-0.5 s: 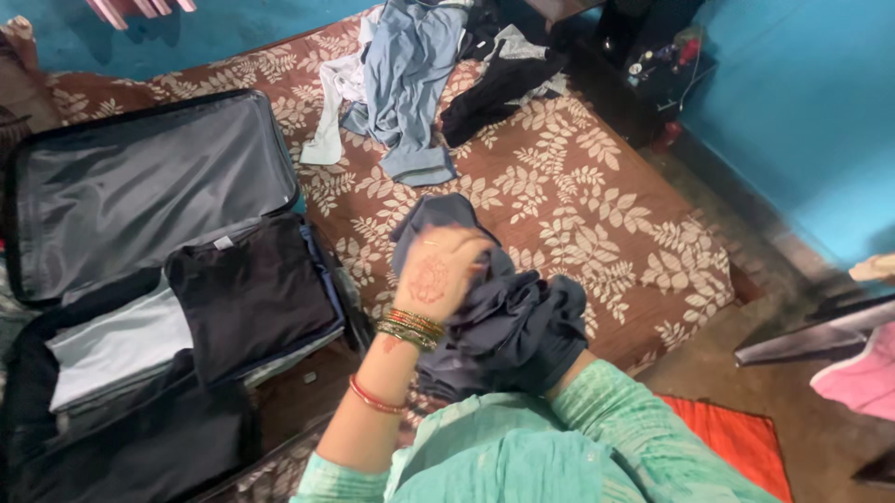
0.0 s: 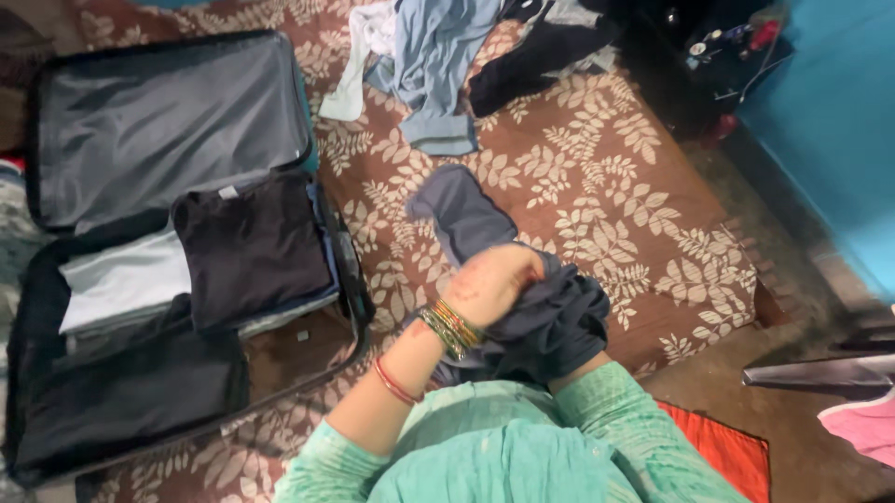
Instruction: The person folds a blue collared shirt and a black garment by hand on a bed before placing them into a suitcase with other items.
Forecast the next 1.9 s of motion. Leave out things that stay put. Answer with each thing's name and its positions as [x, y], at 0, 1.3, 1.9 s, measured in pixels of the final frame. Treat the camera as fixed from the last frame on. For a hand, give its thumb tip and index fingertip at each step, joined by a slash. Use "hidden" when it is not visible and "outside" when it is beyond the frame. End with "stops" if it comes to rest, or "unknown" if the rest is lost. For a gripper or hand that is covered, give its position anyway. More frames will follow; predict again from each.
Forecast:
dark navy garment: [515, 293] [461, 290] [485, 295]
left hand: [525, 276]/[535, 272] [416, 246]/[406, 227] [465, 241]/[450, 239]
right hand: [476, 276]/[459, 270] [459, 239]/[448, 233] [483, 231]/[471, 227]

